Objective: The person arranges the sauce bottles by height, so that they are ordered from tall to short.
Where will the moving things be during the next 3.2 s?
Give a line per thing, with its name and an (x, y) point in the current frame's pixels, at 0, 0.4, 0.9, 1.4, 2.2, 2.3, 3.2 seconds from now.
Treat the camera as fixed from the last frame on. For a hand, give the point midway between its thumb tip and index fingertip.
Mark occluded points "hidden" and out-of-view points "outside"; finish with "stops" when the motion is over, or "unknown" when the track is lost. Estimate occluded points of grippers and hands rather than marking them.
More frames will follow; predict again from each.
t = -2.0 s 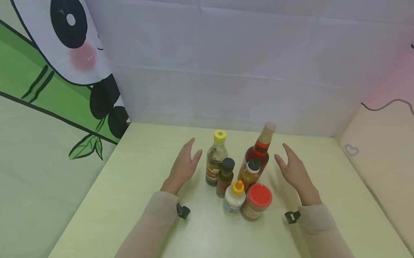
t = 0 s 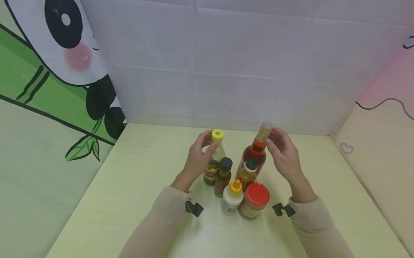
tall red sauce bottle with gold top: (256, 154) (256, 154) (258, 147) (259, 143) (256, 146) (255, 145) (239, 136)
clear bottle with yellow cap: (215, 158) (218, 155) (220, 153) (223, 149) (220, 153) stops
left hand: (210, 137) (215, 133) (217, 131) (218, 128) (216, 132) stops
right hand: (262, 135) (261, 130) (260, 125) (260, 122) (257, 123) (256, 122) (237, 110)

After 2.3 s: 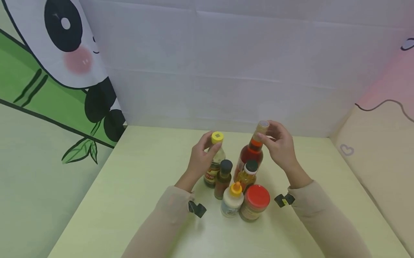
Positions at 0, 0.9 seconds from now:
tall red sauce bottle with gold top: (252, 153) (237, 143)
right hand: (254, 129) (236, 116)

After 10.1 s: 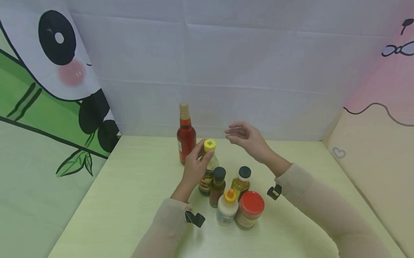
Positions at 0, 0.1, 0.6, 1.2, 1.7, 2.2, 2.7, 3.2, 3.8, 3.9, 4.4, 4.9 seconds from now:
clear bottle with yellow cap: (210, 167) (210, 167) (209, 168) (209, 167) (209, 167) (210, 167) (209, 167) (208, 168) (208, 164) (208, 163) (209, 157) (209, 150)
left hand: (206, 145) (206, 145) (205, 146) (206, 146) (206, 146) (206, 146) (206, 146) (205, 146) (205, 140) (205, 139) (205, 133) (204, 125)
right hand: (223, 133) (224, 135) (229, 146) (235, 157) (237, 165) (236, 171) (235, 174) stops

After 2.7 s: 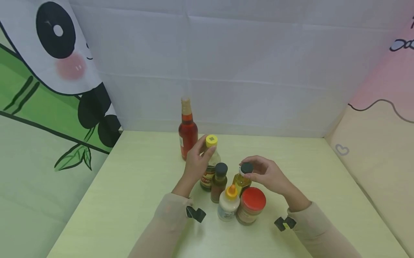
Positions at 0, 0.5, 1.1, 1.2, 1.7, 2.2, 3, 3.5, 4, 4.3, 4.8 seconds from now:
clear bottle with yellow cap: (211, 163) (209, 163) (210, 159) (210, 159) (210, 152) (210, 145) (210, 138) stops
left hand: (208, 141) (207, 141) (207, 135) (207, 134) (207, 128) (206, 120) (204, 114) stops

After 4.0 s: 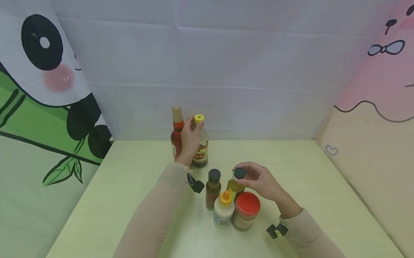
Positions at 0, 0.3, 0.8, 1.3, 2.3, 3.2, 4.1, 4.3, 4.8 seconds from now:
left hand: (194, 118) (195, 119) (195, 119) (193, 119) (197, 136) (201, 154) (209, 167) (210, 170) (212, 174)

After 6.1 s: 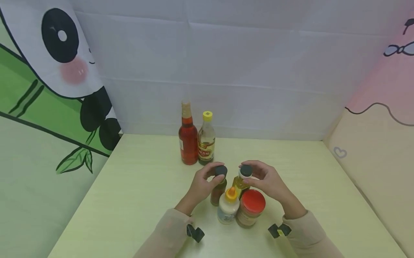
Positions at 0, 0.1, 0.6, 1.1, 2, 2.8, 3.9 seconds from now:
yellow oil bottle with dark cap: (241, 184) (241, 184) (241, 184) (240, 182) (240, 176) (237, 169) (239, 150)
left hand: (217, 170) (217, 170) (217, 170) (218, 169) (218, 169) (218, 169) (223, 161)
right hand: (236, 173) (236, 173) (236, 172) (237, 168) (237, 159) (234, 150) (233, 132)

